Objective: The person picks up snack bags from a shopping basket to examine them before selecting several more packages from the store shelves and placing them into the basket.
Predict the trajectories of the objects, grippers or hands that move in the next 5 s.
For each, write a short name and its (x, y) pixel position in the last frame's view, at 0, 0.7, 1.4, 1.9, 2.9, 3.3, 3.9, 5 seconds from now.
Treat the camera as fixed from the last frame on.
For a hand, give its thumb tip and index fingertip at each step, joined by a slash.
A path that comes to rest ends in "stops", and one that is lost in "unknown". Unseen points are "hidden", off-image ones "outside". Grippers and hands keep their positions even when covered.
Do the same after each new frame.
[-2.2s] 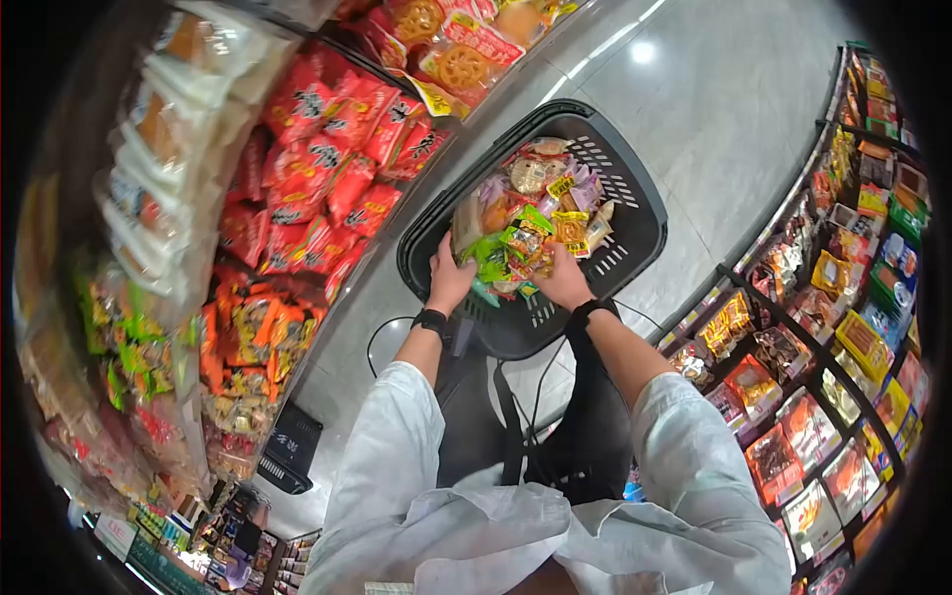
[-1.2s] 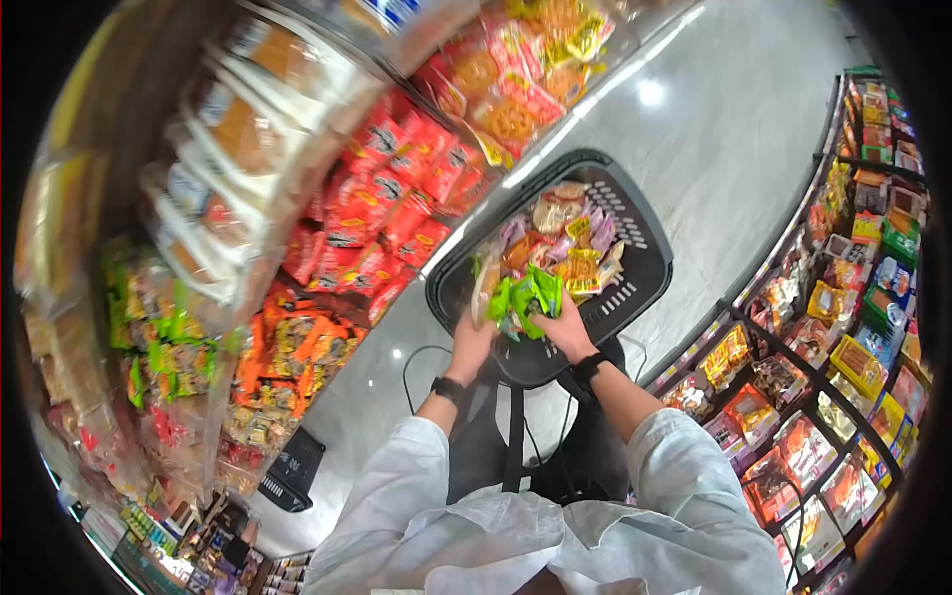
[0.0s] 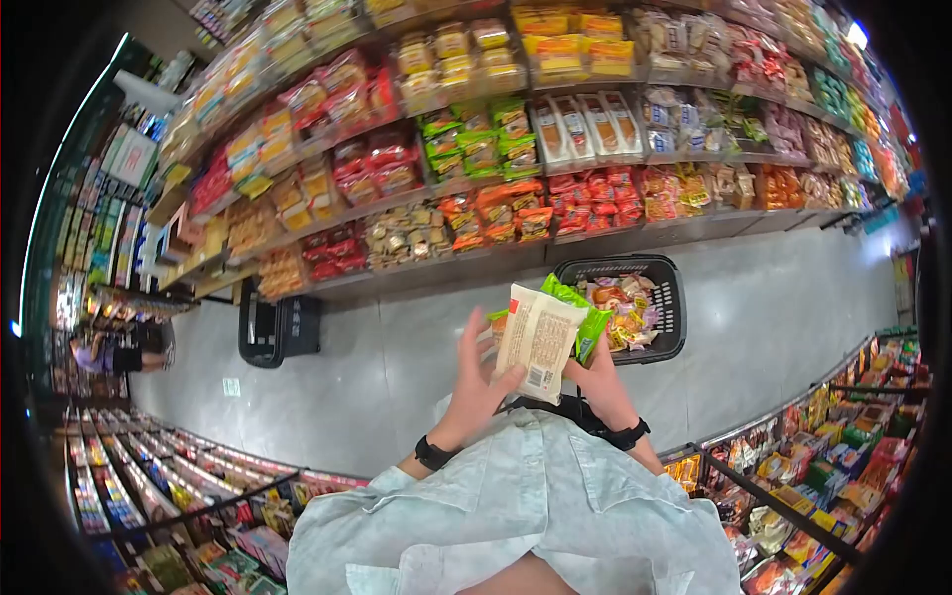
beige packet of yellow cake: (538, 342) (395, 365) (280, 377) (262, 267) (311, 209) (321, 202) stops
green snack bag: (583, 315) (427, 353) (333, 367) (313, 305) (282, 269) (258, 284) (259, 284) (351, 339)
green snack bag: hidden hidden (290, 386) (269, 308) (245, 268) (225, 280) (231, 280) (293, 340)
green snack bag: (501, 326) (334, 368) (270, 369) (263, 313) (241, 271) (222, 281) (228, 279) (288, 330)
left hand: (521, 372)/(480, 314) (347, 396)/(339, 355) (261, 380)/(285, 359) (256, 294)/(272, 289) (236, 255)/(250, 253) (220, 266)/(232, 265) (229, 262)/(237, 265) (294, 304)/(322, 314)
right hand: (558, 361)/(573, 314) (379, 390)/(383, 351) (251, 365)/(234, 356) (237, 250)/(240, 239) (286, 208)/(290, 196) (267, 225)/(270, 215) (223, 273)/(232, 256) (320, 361)/(320, 346)

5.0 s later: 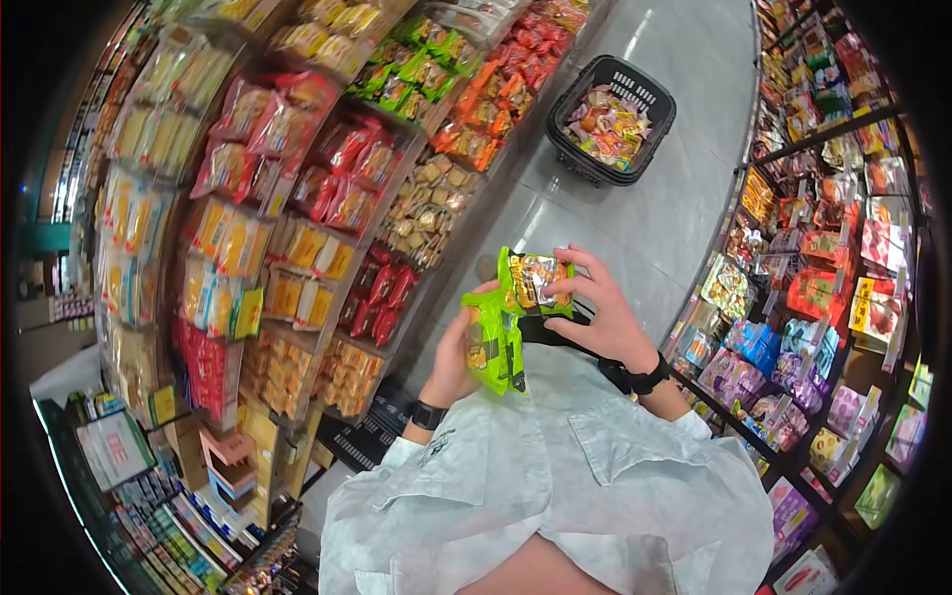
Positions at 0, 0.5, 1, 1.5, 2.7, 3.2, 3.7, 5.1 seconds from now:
green snack bag: (537, 283) (532, 185) (470, 110) (434, 78) stops
green snack bag: (503, 342) (489, 220) (436, 172) (427, 141) (462, 83) (475, 72) (490, 76) (458, 52)
green snack bag: (485, 341) (465, 212) (413, 168) (409, 151) (479, 127) (507, 136) (523, 197) (414, 82)
left hand: (464, 302)/(498, 282) (435, 163)/(473, 152) (377, 135)/(401, 123) (372, 141)/(379, 139) (441, 120)/(448, 109) (475, 131)/(480, 124) (493, 199)/(498, 189) (409, 62)/(396, 68)
right hand: (559, 316)/(551, 293) (529, 168)/(524, 144) (459, 88)/(455, 74) (422, 78)/(410, 68) (467, 46)/(451, 42) (480, 38)/(473, 41) (497, 52)/(486, 51) (461, 7)/(452, 7)

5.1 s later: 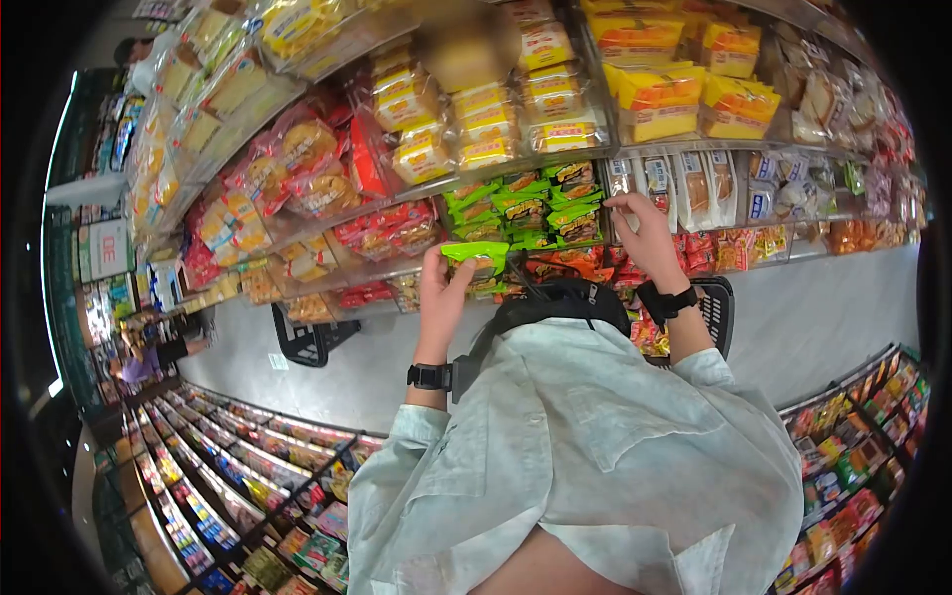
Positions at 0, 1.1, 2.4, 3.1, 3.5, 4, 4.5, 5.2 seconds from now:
yellow snack packets: hidden hidden (671, 341) (671, 341) (677, 334) (672, 347) (651, 344) (635, 335)
left hand: (471, 261)/(461, 246) (447, 280)/(445, 233) (550, 363)/(551, 349) (597, 376)/(582, 341) (605, 366)/(594, 347) (603, 366)/(594, 349) stops
right hand: (618, 215)/(611, 203) (578, 437)/(583, 429) (651, 477)/(656, 472) (686, 392)/(687, 388) (674, 340)/(692, 334) (674, 349)/(680, 346) (654, 349)/(656, 338) (637, 341)/(651, 328)

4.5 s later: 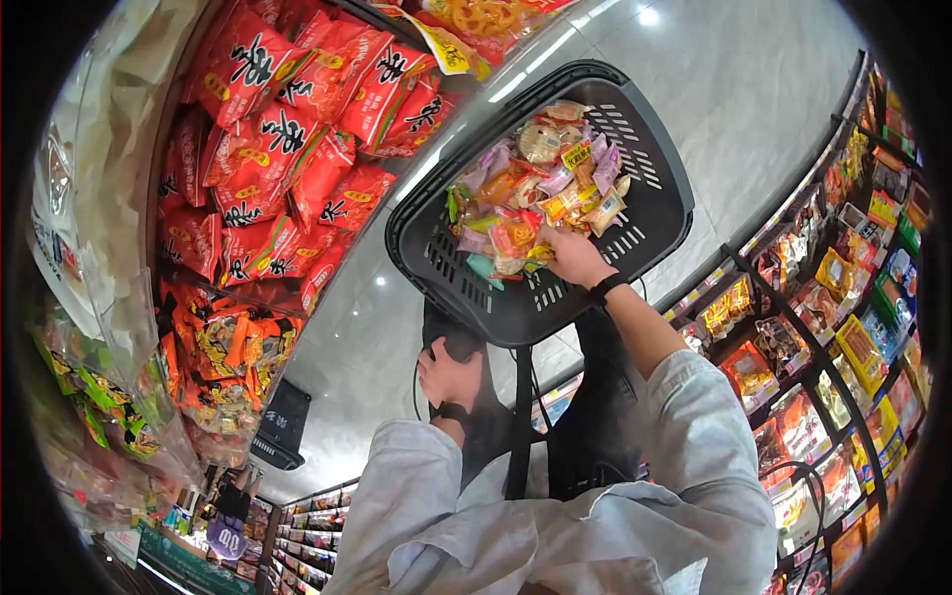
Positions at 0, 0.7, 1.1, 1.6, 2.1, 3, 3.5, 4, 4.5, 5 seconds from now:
red lotus root snack packet: hidden hidden hidden hidden (543, 151) outside outside outside outside outside
yellow snack packets: (544, 248) (516, 247) (513, 225) (538, 160) (528, 169) outside outside outside outside (297, 589)
round rice cracker packet: hidden hidden hidden hidden hidden outside outside outside outside (273, 581)
left hand: (473, 356)/(442, 339) (469, 359)/(439, 343) (467, 358)/(436, 341) (464, 356)/(432, 343) (464, 356)/(433, 342) outside outside outside outside outside/(278, 574)
right hand: (552, 257)/(542, 238) (519, 257)/(531, 220) (519, 231)/(537, 187) (534, 165)/(555, 140) (525, 170)/(544, 139) outside outside outside outside outside

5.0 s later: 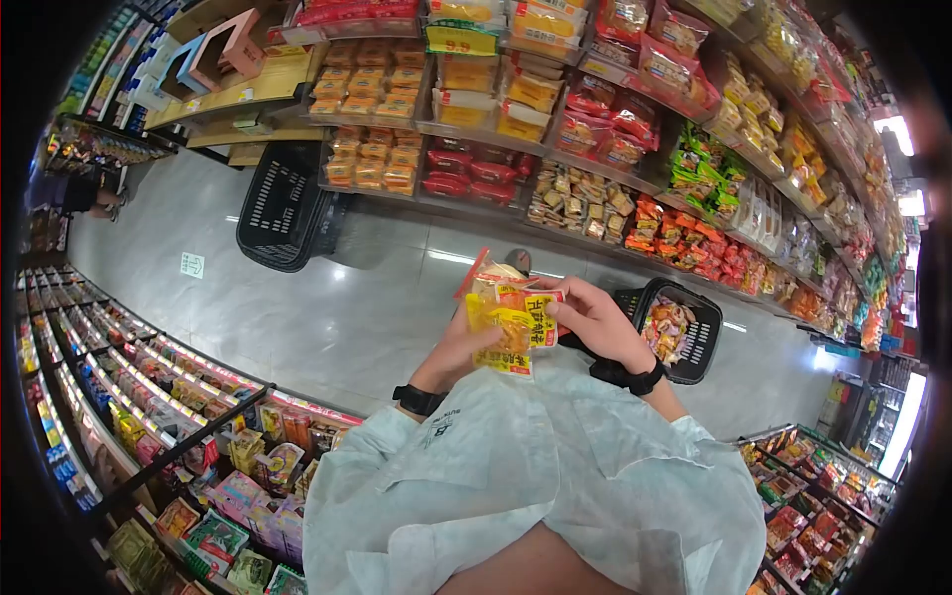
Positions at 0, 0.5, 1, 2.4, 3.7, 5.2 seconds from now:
red lotus root snack packet: (535, 308) (507, 193) (499, 137) (563, 459) (729, 497) (778, 293)
yellow snack packets: (507, 327) (466, 238) (432, 173) (536, 402) (729, 464) (781, 393)
round rice cracker packet: (495, 278) (442, 181) (430, 111) (589, 400) (754, 464) (792, 378)
left hand: (502, 328)/(502, 284) (449, 218)/(451, 198) (408, 145)/(430, 133) (562, 410)/(570, 403) (756, 469)/(743, 466) (798, 392)/(789, 384)
right hand: (552, 304)/(545, 303) (526, 152)/(522, 163) (498, 117)/(503, 95) (583, 490)/(593, 477) (739, 512)/(744, 507) (802, 309)/(794, 300)

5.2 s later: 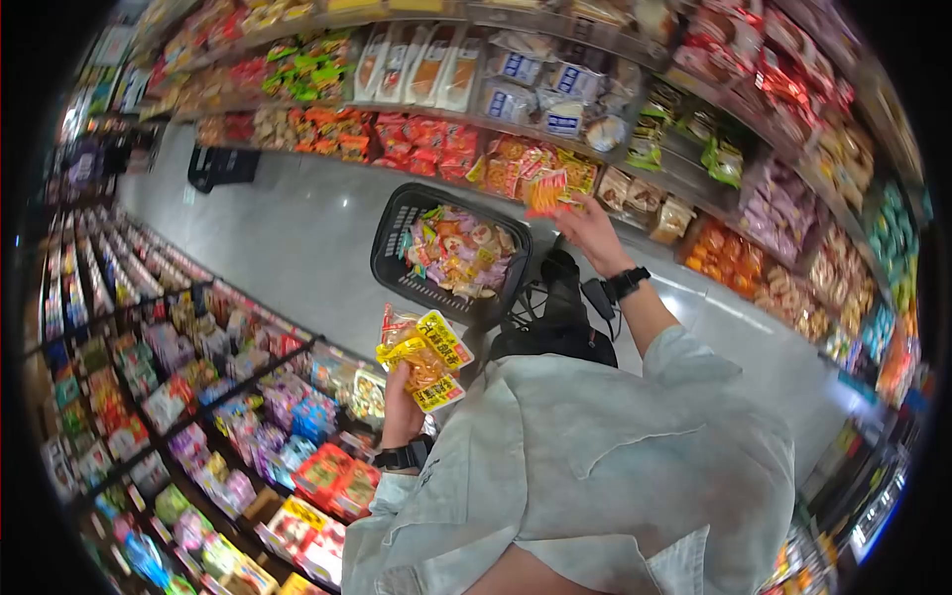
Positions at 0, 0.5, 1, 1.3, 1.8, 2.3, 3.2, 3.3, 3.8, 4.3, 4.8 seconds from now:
red lotus root snack packet: (547, 192) (525, 170) (525, 170) (525, 170) hidden hidden hidden hidden hidden hidden hidden
yellow snack packets: (427, 360) (489, 387) (566, 402) (611, 408) (659, 369) (574, 226) (576, 189) stops
round rice cracker packet: (400, 327) (446, 375) (554, 379) (629, 386) (726, 360) (729, 295) (725, 301) (731, 309) (760, 376) (791, 384) (830, 316)
round rice cracker packet: hidden hidden hidden hidden (730, 356) (737, 289) (732, 302) (736, 311) (761, 383) (786, 417) (837, 366)
left hand: (402, 362)/(423, 344) (467, 405)/(462, 378) (557, 423)/(557, 382) (621, 431)/(626, 393) (671, 375)/(675, 357) (570, 215)/(582, 215) (707, 260)/(708, 253) (723, 306)/(729, 283) (753, 365)/(748, 361) (795, 382)/(791, 378) (832, 314)/(829, 311)
right hand: (560, 213)/(565, 200) (515, 280)/(506, 271) (589, 414)/(577, 369) (646, 415)/(639, 368) (735, 354)/(720, 340) (749, 278)/(738, 269) (749, 297)/(744, 289) (751, 304)/(746, 293) (765, 405)/(775, 379) (782, 429)/(786, 420) (837, 379)/(839, 371)

